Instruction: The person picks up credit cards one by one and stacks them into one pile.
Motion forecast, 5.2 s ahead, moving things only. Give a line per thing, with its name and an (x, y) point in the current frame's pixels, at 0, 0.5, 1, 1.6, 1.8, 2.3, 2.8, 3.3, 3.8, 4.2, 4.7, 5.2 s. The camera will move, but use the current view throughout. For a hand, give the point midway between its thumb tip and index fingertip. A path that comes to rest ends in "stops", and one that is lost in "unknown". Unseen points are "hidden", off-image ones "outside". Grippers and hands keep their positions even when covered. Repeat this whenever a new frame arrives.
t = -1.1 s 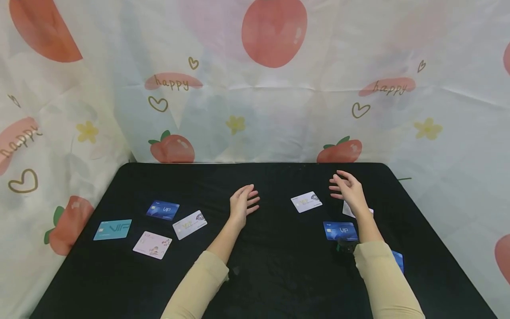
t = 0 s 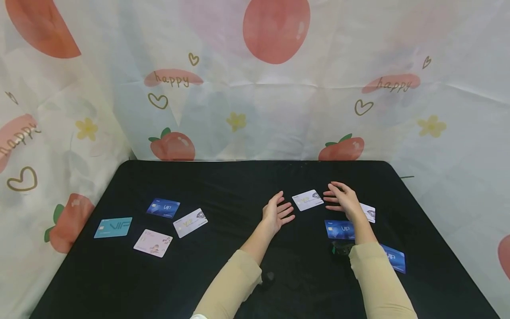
white VIP card: (308, 200) (308, 200) (307, 201) (307, 201) (307, 201) (304, 200) (304, 200) (302, 200) (299, 200) (295, 199) (288, 198) (281, 200)
left hand: (292, 194) (297, 195) (297, 196) (298, 197) (298, 197) (299, 195) (300, 198) (299, 198) (295, 199) (290, 197) (284, 196) (277, 199)
right hand: (339, 182) (340, 185) (339, 186) (335, 187) (334, 189) (330, 193) (329, 193) (324, 194) (321, 195) (317, 195) (310, 195) (304, 198)

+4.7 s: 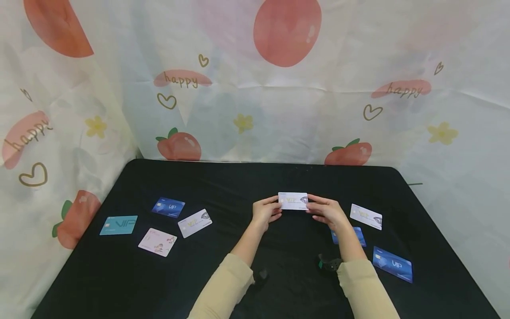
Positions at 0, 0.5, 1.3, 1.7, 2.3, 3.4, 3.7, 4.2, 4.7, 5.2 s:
white VIP card: (293, 201) (286, 203) (274, 211) (269, 215) (265, 222) (263, 228) stops
left hand: (289, 200) (282, 202) (269, 209) (264, 213) (260, 220) (259, 226) stops
right hand: (316, 199) (310, 202) (297, 209) (292, 214) (288, 220) (286, 226) stops

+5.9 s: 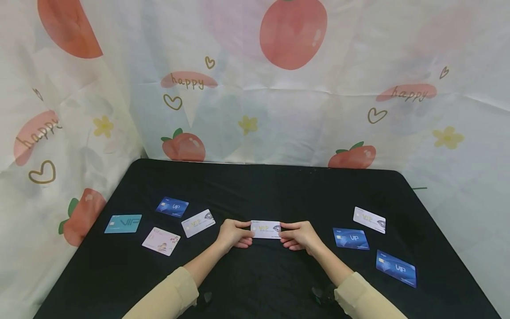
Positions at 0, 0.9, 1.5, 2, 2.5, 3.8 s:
left hand: (263, 227) (261, 223) (260, 216) (278, 215) (297, 218) (335, 227)
right hand: (288, 229) (290, 226) (308, 219) (339, 221) (360, 223) (388, 231)

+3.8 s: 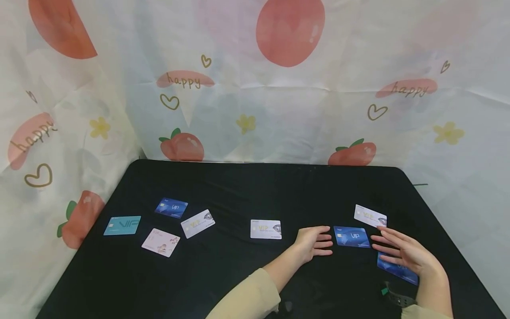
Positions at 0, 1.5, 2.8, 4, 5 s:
blue VIP card: (351, 237) (350, 237) (341, 236) (325, 221) (301, 216)
left hand: (336, 226) (343, 233) (336, 232) (319, 218) (294, 214)
right hand: (389, 229) (384, 230) (376, 230) (351, 221) (325, 216)

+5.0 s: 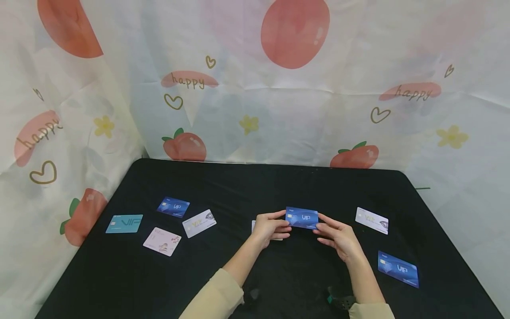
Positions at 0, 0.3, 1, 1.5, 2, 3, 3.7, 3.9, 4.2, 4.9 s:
blue VIP card: (302, 218) (291, 219) (274, 222) (268, 227) stops
left hand: (296, 216) (286, 217) (269, 221) (263, 225) (263, 228) (263, 230) (263, 230) (263, 229) stops
right hand: (326, 218) (316, 219) (298, 221) (291, 226) (290, 228) (290, 230) (289, 230) (290, 230) (290, 230) (298, 227)

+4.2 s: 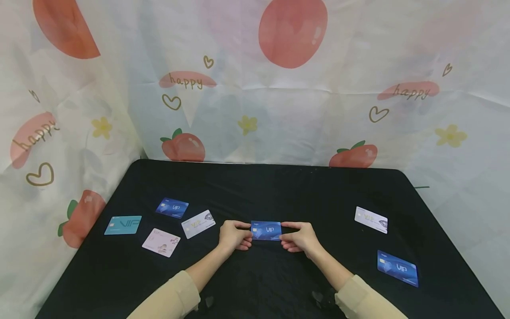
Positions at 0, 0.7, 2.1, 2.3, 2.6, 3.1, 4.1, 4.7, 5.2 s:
left hand: (262, 229) (260, 226) (320, 232) (326, 234) (340, 238) (355, 244) (380, 257) (386, 259) (386, 259)
right hand: (289, 230) (297, 227) (379, 242) (393, 245) (415, 253) (431, 261) (447, 269) (442, 275) (434, 273)

